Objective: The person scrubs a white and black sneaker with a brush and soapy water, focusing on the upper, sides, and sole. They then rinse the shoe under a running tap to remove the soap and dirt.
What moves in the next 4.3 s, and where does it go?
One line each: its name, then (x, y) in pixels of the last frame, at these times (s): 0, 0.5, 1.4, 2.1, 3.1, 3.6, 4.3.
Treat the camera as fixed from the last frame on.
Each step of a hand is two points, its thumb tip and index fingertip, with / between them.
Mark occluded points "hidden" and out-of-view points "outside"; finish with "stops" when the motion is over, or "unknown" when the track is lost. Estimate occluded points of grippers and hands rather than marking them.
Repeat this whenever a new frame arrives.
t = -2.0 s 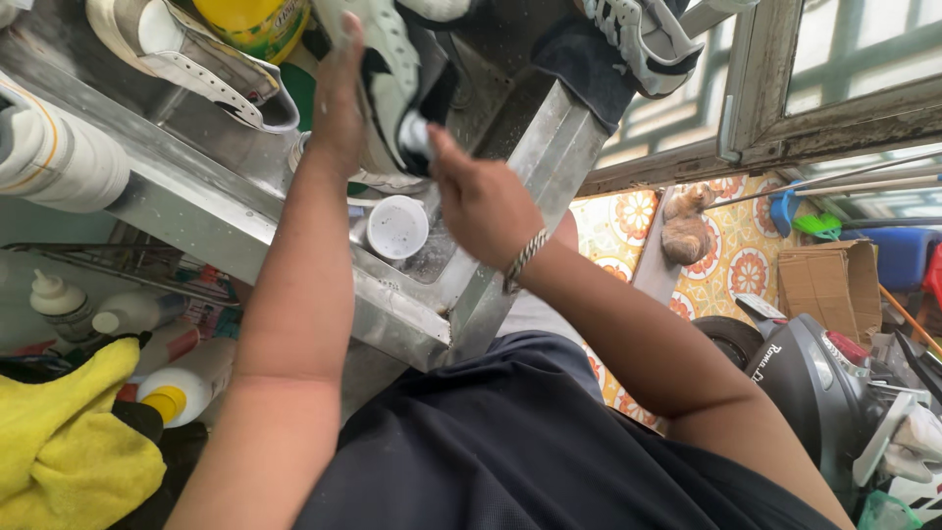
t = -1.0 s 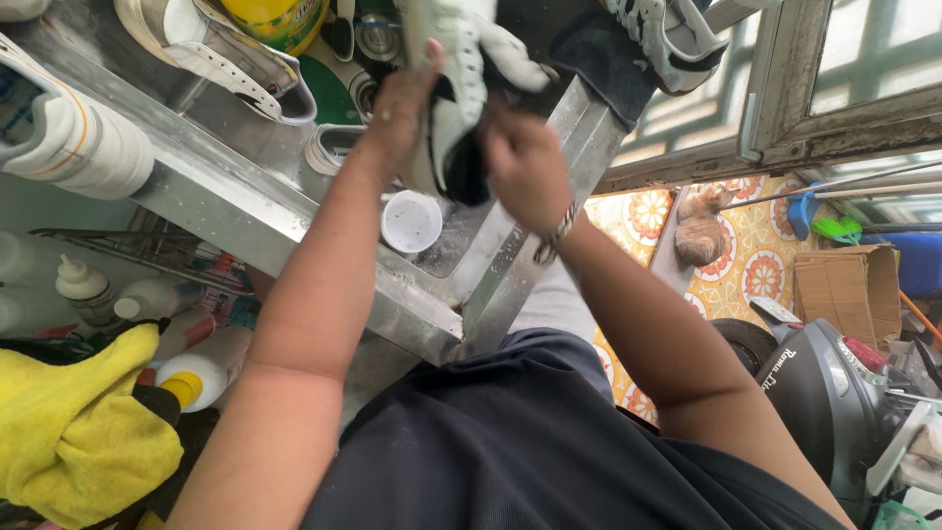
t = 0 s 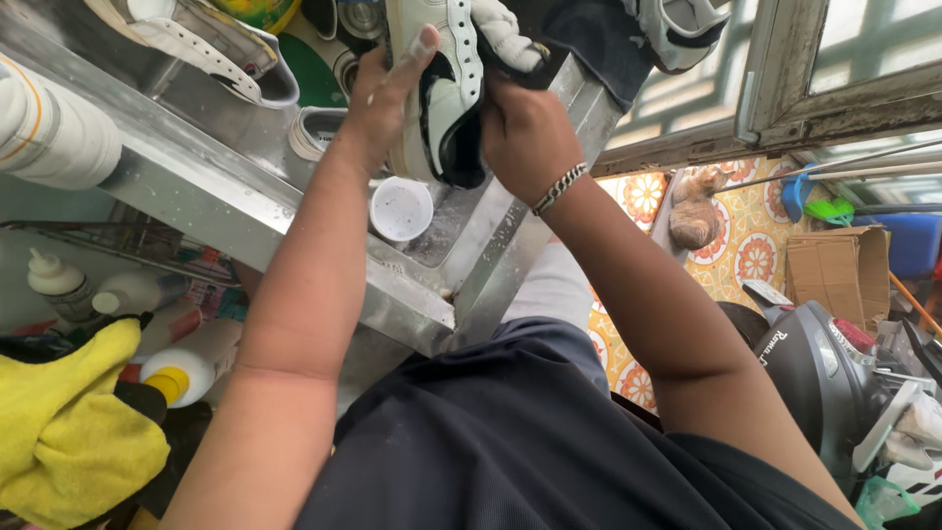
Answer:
white and black sneaker: (443, 85) (405, 73) (440, 88) (452, 89) (451, 97) (334, 69) (372, 42)
small white scrubbing brush: (437, 119) (430, 132) hidden (480, 147) (472, 173) (407, 191) (398, 202)
left hand: (428, 43)/(438, 37) (366, 21)/(390, 25) (424, 35)/(433, 42) (456, 54)/(445, 45) (460, 64)/(428, 34) (233, 6)/outside (325, 34)/(355, 62)
right hand: (482, 109)/(483, 89) (463, 158)/(452, 119) (481, 117)/(472, 69) (508, 159)/(507, 140) (496, 185)/(472, 171) (440, 208)/(419, 182) outside/(359, 18)

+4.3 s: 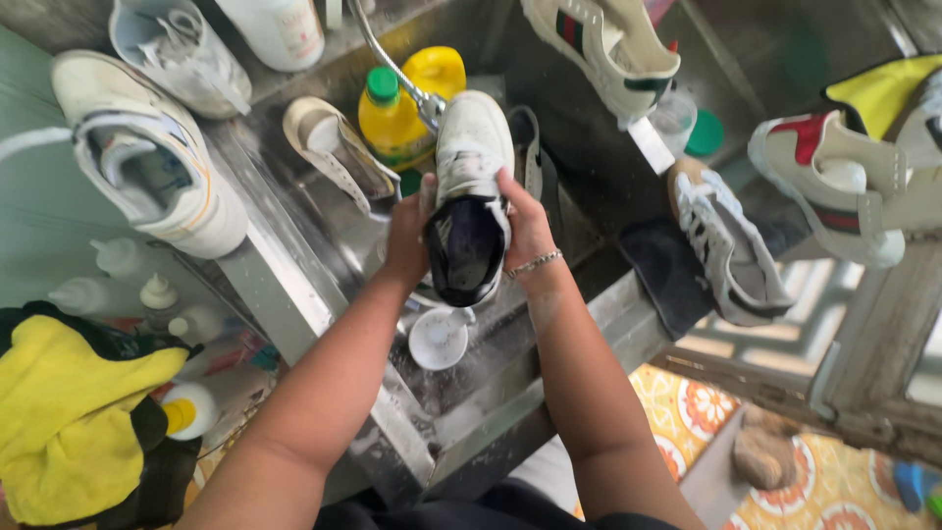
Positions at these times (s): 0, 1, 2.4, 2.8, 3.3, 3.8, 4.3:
white and black sneaker: (469, 194) (515, 166) (515, 182) (495, 200) (492, 192) (514, 164) (519, 162)
left hand: (434, 181)/(453, 199) (457, 39)/(467, 23) (481, 140)/(471, 150) (464, 142)/(479, 141) (476, 128)/(484, 126) (484, 150)/(493, 138) (494, 135)/(494, 157)
right hand: (507, 166)/(466, 175) (506, 159)/(558, 121) (495, 190)/(548, 138) (470, 197)/(501, 156) (483, 176)/(502, 161) (513, 154)/(520, 137) (520, 150)/(529, 128)

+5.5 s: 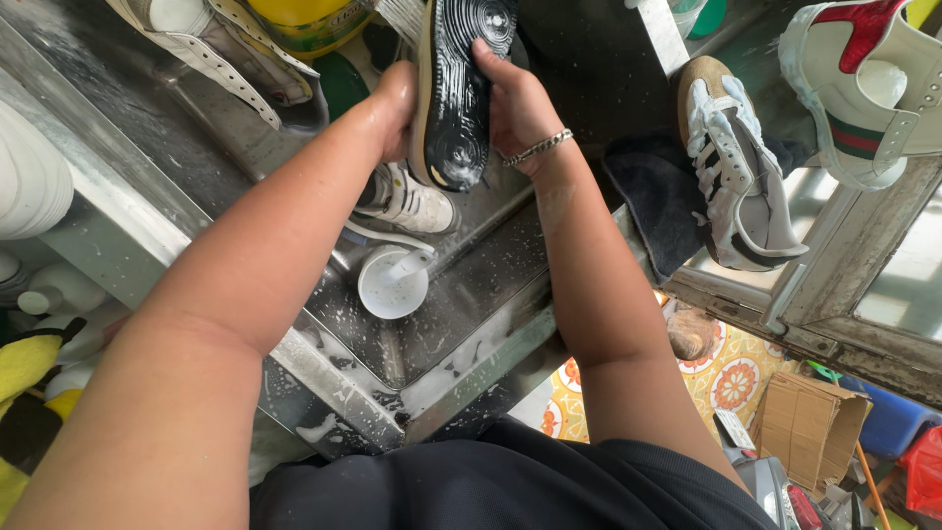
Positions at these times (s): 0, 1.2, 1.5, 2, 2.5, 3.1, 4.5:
white and black sneaker: (459, 85) (450, 109) (463, 72) (472, 72) (470, 72) (472, 62) (472, 53)
left hand: (439, 68)/(477, 95) (404, 32)/(418, 20) (419, 46)/(429, 45) (424, 45)/(459, 67) (449, 61)/(451, 61) (492, 38)/(439, 65) (483, 31)/(482, 53)
right hand: (481, 46)/(449, 59) (447, 83)/(449, 60) (474, 53)/(497, 21) (518, 30)/outside (479, 44)/(472, 52) (491, 48)/(478, 53) (496, 43)/(469, 55)

